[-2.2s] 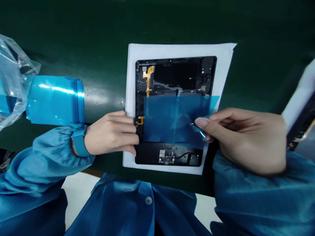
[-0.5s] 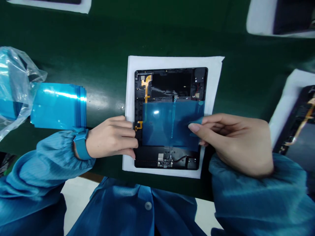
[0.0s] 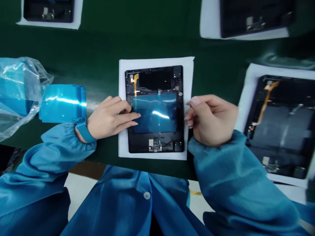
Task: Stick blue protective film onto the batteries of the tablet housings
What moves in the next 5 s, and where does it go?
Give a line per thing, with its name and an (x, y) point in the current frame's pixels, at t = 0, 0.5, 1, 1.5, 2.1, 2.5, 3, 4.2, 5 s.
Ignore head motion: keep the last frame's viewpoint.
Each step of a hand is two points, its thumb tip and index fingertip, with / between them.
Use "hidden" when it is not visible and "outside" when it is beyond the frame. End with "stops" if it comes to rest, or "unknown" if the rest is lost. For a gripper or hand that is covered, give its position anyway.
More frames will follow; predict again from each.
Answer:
black tablet housing on white foam sheet: (155, 110) (155, 110) (155, 110) (155, 110) (155, 110) (155, 110) (150, 113) hidden outside
black tablet housing on white foam sheet: (256, 14) (256, 14) (256, 14) (256, 14) (256, 14) (256, 14) (256, 14) outside outside
blue protective film: (155, 113) (156, 111) (148, 111) (148, 112) (153, 113) (152, 112) (149, 111) hidden outside
left hand: (134, 123)/(138, 114) (161, 114)/(170, 113) (131, 131)/(130, 90) unknown
right hand: (189, 99)/(187, 104) (184, 98)/(182, 105) (139, 121)/(138, 104) (142, 130)/(144, 105) (158, 130)/(157, 105) (173, 152)/(169, 127) (180, 122)/(181, 107) unknown

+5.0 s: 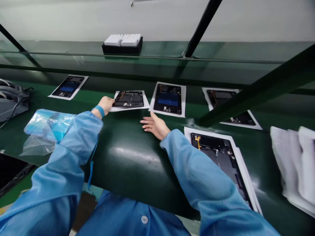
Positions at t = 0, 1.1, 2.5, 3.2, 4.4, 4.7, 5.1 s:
black tablet housing on white foam sheet: (129, 100) (144, 150) stops
blue protective film: hidden (89, 141) (84, 127) (121, 167) (146, 152) (148, 152) (149, 153)
left hand: (117, 98)/(116, 102) (90, 140)/(86, 143) (74, 134)/(70, 137) (123, 184)/(116, 189) (126, 167)/(124, 160) (127, 164)/(123, 159) (128, 163)/(123, 159)
right hand: (150, 110)/(143, 119) (148, 167)/(152, 157) (84, 186)/(83, 186) (120, 176)/(122, 176) (153, 152)/(157, 155) (152, 151)/(157, 153) (152, 151)/(159, 153)

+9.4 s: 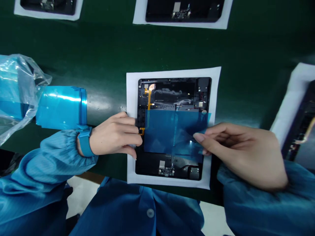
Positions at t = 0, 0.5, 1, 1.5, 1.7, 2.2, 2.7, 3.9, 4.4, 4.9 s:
black tablet housing on white foam sheet: (172, 128) (172, 128) (172, 128) (172, 128) (172, 128) (172, 128) (172, 128) (172, 145) (217, 0) outside
black tablet housing on white foam sheet: (185, 10) (185, 10) (185, 10) (185, 10) (185, 10) (185, 10) (185, 10) (185, 10) outside outside
blue protective film: (175, 132) (177, 132) (209, 175) (208, 198) hidden hidden hidden hidden hidden outside
left hand: (143, 158)/(134, 144) (143, 158)/(136, 145) (146, 145)/(152, 136) (170, 135)/(190, 133) (150, 136)/(157, 105) (141, 155)/(144, 103) (142, 155)/(144, 103) (176, 75)/(169, 76) outside outside
right hand: (192, 135)/(198, 138) (193, 137)/(199, 132) (217, 129)/(212, 132) (215, 127)/(208, 128) (182, 145)/(176, 133) (150, 168)/(148, 135) (154, 188)/(150, 150) (206, 144)/(206, 127) (236, 43)/(217, 61) outside

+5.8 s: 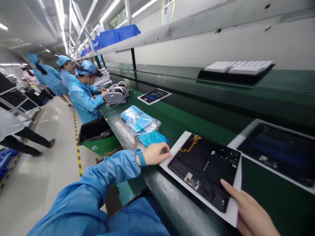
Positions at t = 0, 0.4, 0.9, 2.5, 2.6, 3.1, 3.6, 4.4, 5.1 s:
black tablet housing on white foam sheet: (205, 168) (212, 190) (222, 191) stops
blue protective film: hidden (159, 139) (159, 141) (173, 133) (170, 135) (199, 175) (205, 193) (234, 188) (233, 204)
left hand: (171, 153)/(166, 149) (159, 145)/(153, 139) (161, 141)/(153, 141) (161, 134)/(156, 133) (160, 138)/(155, 138) (199, 204)/(190, 197) (202, 181)/(201, 182) (192, 174)/(181, 171) (197, 179)/(194, 180)
right hand: (216, 183)/(210, 175) (226, 209)/(221, 210) (242, 222)/(249, 226) (132, 174)/(132, 184) (131, 181)/(132, 188) (207, 195)/(200, 207) (215, 200)/(212, 196) (255, 199)/(264, 210) (251, 214)/(260, 219)

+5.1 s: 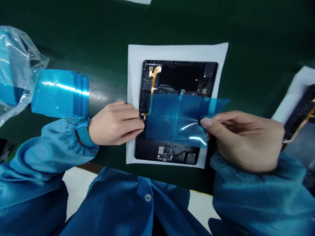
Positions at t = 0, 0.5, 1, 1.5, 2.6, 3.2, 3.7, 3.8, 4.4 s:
blue protective film: (181, 120) (182, 122) (182, 122) (181, 121) (176, 120) stops
left hand: (142, 128)/(140, 127) (143, 128)/(140, 128) (143, 128)/(140, 129) (143, 128)/(140, 128) (141, 127)/(139, 128) (141, 128)/(141, 125) (141, 126)/(147, 111) (140, 126)/(147, 111) (149, 121)/(155, 111)
right hand: (198, 121)/(205, 121) (196, 122)/(205, 122) (196, 122)/(205, 122) (196, 123)/(204, 123) (192, 122)/(197, 122) (190, 126)/(198, 120) (193, 122)/(196, 121) (195, 122)/(197, 122) (210, 109)/(206, 108)

